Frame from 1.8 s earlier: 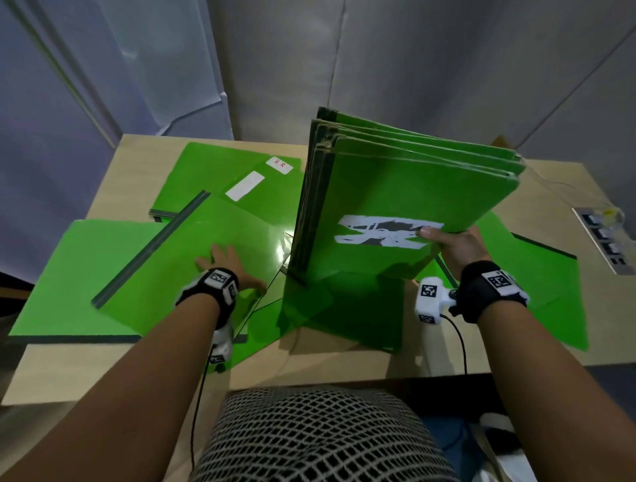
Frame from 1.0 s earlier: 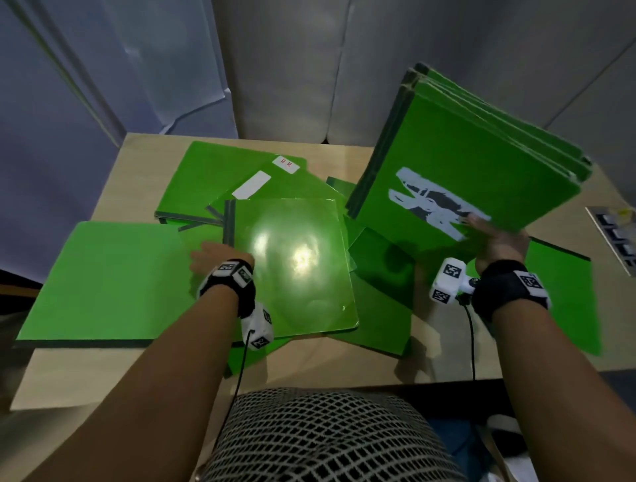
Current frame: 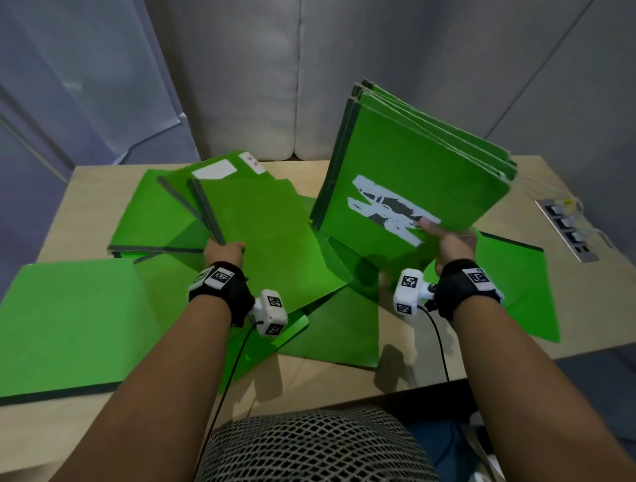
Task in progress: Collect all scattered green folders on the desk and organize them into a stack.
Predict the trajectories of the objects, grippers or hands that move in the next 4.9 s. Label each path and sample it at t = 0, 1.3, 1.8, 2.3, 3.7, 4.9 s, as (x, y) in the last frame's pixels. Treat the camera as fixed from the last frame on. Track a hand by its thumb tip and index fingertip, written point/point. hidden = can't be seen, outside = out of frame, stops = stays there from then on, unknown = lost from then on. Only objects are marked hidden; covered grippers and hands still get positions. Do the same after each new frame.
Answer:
stack of green folders: (409, 184) (399, 194) (400, 200) (380, 248) (369, 280) (370, 285)
green folder with grey spine: (157, 217) (157, 217) (157, 217) (157, 217) (204, 223) (245, 292)
left hand: (241, 245)/(216, 244) (322, 196)/(314, 177) (350, 208)/(339, 192) (349, 231)/(311, 236) (214, 252)/(176, 257) (211, 264)/(201, 234)
right hand: (417, 209)/(441, 214) (423, 231)/(440, 228) (425, 240)/(436, 231) (408, 219)/(440, 227) (402, 258)/(424, 265) (402, 263)/(422, 268)

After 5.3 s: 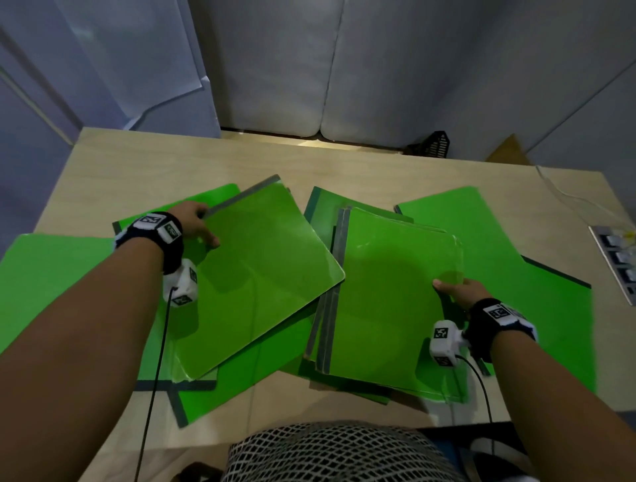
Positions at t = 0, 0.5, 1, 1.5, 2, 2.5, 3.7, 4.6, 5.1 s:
stack of green folders: (393, 303) (389, 304) (391, 306) (390, 293) (387, 288) (389, 285) (388, 286) (382, 278) (386, 230)
green folder with grey spine: (253, 276) (274, 209) (352, 149) hidden hidden hidden hidden hidden hidden
light green folder with white label: (55, 288) (55, 288) (55, 288) (55, 288) (55, 288) (99, 301) (239, 237) (255, 269) (267, 274)
bright green folder with black spine: (253, 363) (253, 363) (253, 363) (253, 363) (263, 260) (265, 370) stops
left hand: (219, 245)/(205, 230) (266, 169)/(262, 143) (317, 107)/(299, 85) (353, 276)/(322, 261) (320, 270)/(291, 256) (260, 280)/(216, 254) (219, 275)/(164, 266) (223, 290)/(188, 266) (240, 293)/(217, 286)
right hand: (432, 287)/(448, 293) (433, 287)/(454, 296) (445, 291)/(446, 303) (425, 276)/(449, 281) (426, 287)/(458, 284) (423, 287)/(455, 289) (429, 274)/(457, 287) (435, 241)/(444, 272) (444, 180)/(461, 209)

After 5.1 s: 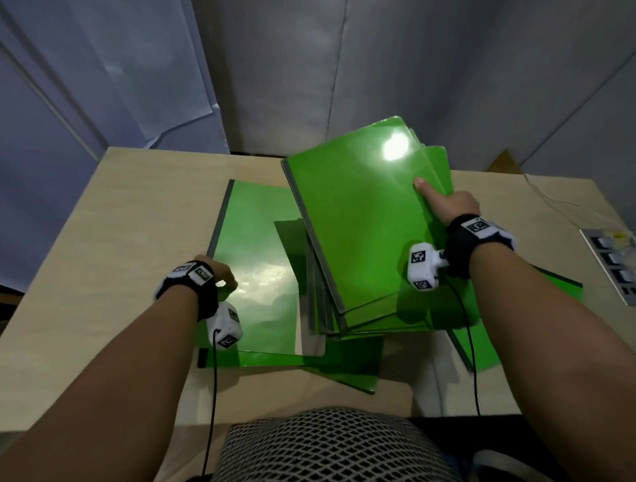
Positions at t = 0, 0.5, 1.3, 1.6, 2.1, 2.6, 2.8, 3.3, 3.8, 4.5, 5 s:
stack of green folders: (370, 227) (317, 281) (303, 270) (334, 276) (333, 285) (337, 264) (344, 225) (354, 176) (358, 190) stops
light green folder with white label: (260, 268) (244, 239) hidden hidden hidden hidden hidden hidden hidden hidden hidden
green folder labelled Permit: (477, 343) (477, 343) (477, 343) (477, 343) (477, 343) (477, 343) (477, 343) (477, 343) (477, 343) (479, 269) (474, 276)
left hand: (235, 285)/(216, 280) (257, 250)/(242, 264) (284, 260)/(247, 257) (310, 259)/(286, 259) (314, 253)/(279, 269) (321, 239)/(300, 248) (310, 219)/(300, 214) (315, 215)/(305, 174) (321, 185)/(295, 147) (314, 181)/(305, 159) (313, 179)/(311, 165)
right hand: (417, 178)/(439, 206) (360, 247)/(385, 263) (343, 252)/(367, 263) (376, 257)/(398, 269) (384, 270)/(401, 278) (381, 236)/(404, 262) (390, 211)/(420, 231) (409, 203)/(441, 194) (407, 202)/(425, 187) (428, 313)/(473, 295) (413, 294)/(426, 293)

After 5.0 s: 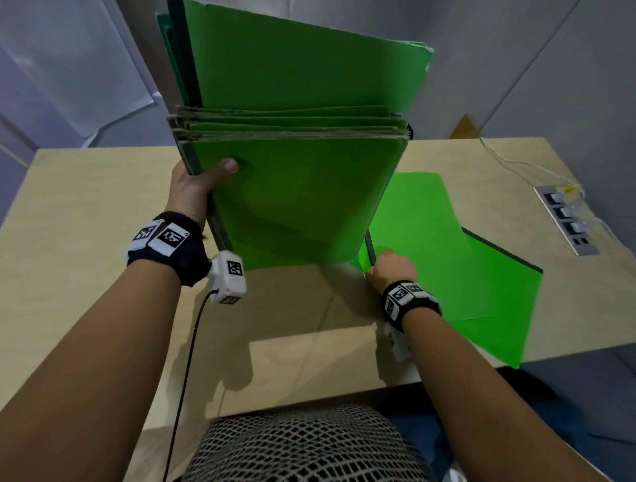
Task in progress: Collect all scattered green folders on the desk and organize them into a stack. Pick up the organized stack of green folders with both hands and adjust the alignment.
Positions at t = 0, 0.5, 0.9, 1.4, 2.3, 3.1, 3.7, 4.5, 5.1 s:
stack of green folders: (293, 169) (293, 168) (300, 158) (304, 151) (303, 150) (299, 168) stops
green folder labelled Permit: (425, 244) (441, 180) (466, 213) (429, 263) (428, 265) (456, 78) (437, 104) (429, 123) outside
green folder with black spine: (502, 293) (502, 293) (502, 293) (502, 293) (485, 339) hidden hidden hidden hidden
left hand: (239, 161)/(237, 146) (236, 157)/(229, 138) (251, 141)/(242, 130) (249, 138)/(249, 125) (246, 141)/(246, 132) (255, 147)/(246, 132) (244, 163)/(248, 132) (243, 167)/(249, 130) (246, 161)/(245, 129)
right hand: (374, 268)/(388, 267) (459, 186)/(465, 166) (511, 154)/(533, 153) (443, 247)/(467, 241) (429, 251)/(464, 241) (477, 59)/(472, 36) (427, 157)/(431, 129) (397, 222)/(398, 211) outside

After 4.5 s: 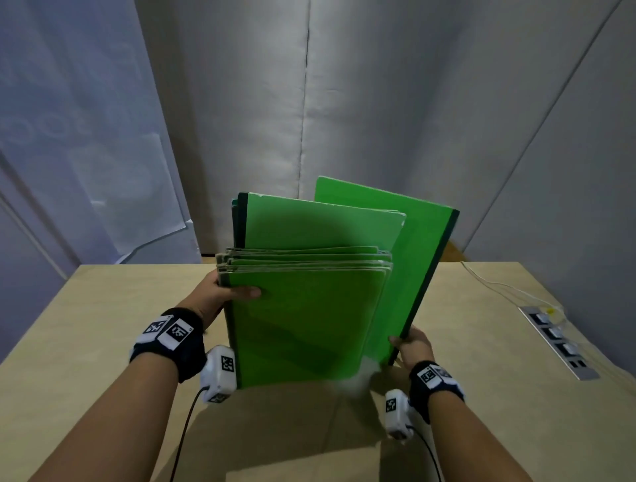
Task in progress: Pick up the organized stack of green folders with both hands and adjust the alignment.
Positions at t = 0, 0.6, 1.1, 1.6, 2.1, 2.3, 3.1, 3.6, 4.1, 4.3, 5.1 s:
green folder labelled Permit: (409, 258) (406, 201) (400, 183) (322, 181) (327, 184) (387, 204) hidden hidden hidden hidden hidden
left hand: (260, 301)/(265, 267) (262, 295)/(262, 264) (261, 293)/(263, 262) (260, 289)/(264, 263) (258, 299)/(265, 264) (257, 304)/(263, 267) (263, 306)/(262, 269) (250, 212)/(259, 225) (246, 203)/(260, 221) (244, 203)/(262, 221) (263, 290)/(252, 266)
right hand: (392, 341)/(393, 330) (421, 163)/(400, 159) (316, 194)/(299, 195) (308, 180)/(295, 147) (356, 186)/(358, 184) (323, 194)/(302, 195) (376, 257)/(371, 253) (367, 253)/(377, 255) (396, 208)/(374, 228) (381, 200)/(366, 223) (363, 288)/(373, 279)

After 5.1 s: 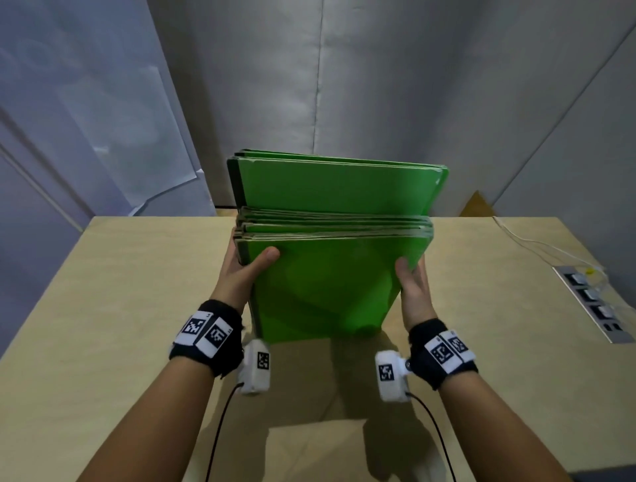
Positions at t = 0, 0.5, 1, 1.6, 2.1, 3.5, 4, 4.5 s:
stack of green folders: (330, 256) (333, 251) (332, 252) (329, 256) (331, 238) (410, 281) stops
left hand: (285, 250)/(270, 221) (260, 221)/(274, 204) (249, 208)/(266, 203) (293, 292)/(267, 259) (278, 294)/(273, 264) (394, 296)/(375, 301) (385, 298)/(367, 292) (385, 285)/(367, 294)
right hand: (394, 247)/(403, 236) (417, 214)/(403, 210) (420, 214)/(405, 216) (370, 304)/(387, 261) (366, 290)/(383, 265) (459, 296)/(467, 296) (460, 281)/(464, 287) (460, 276)/(473, 280)

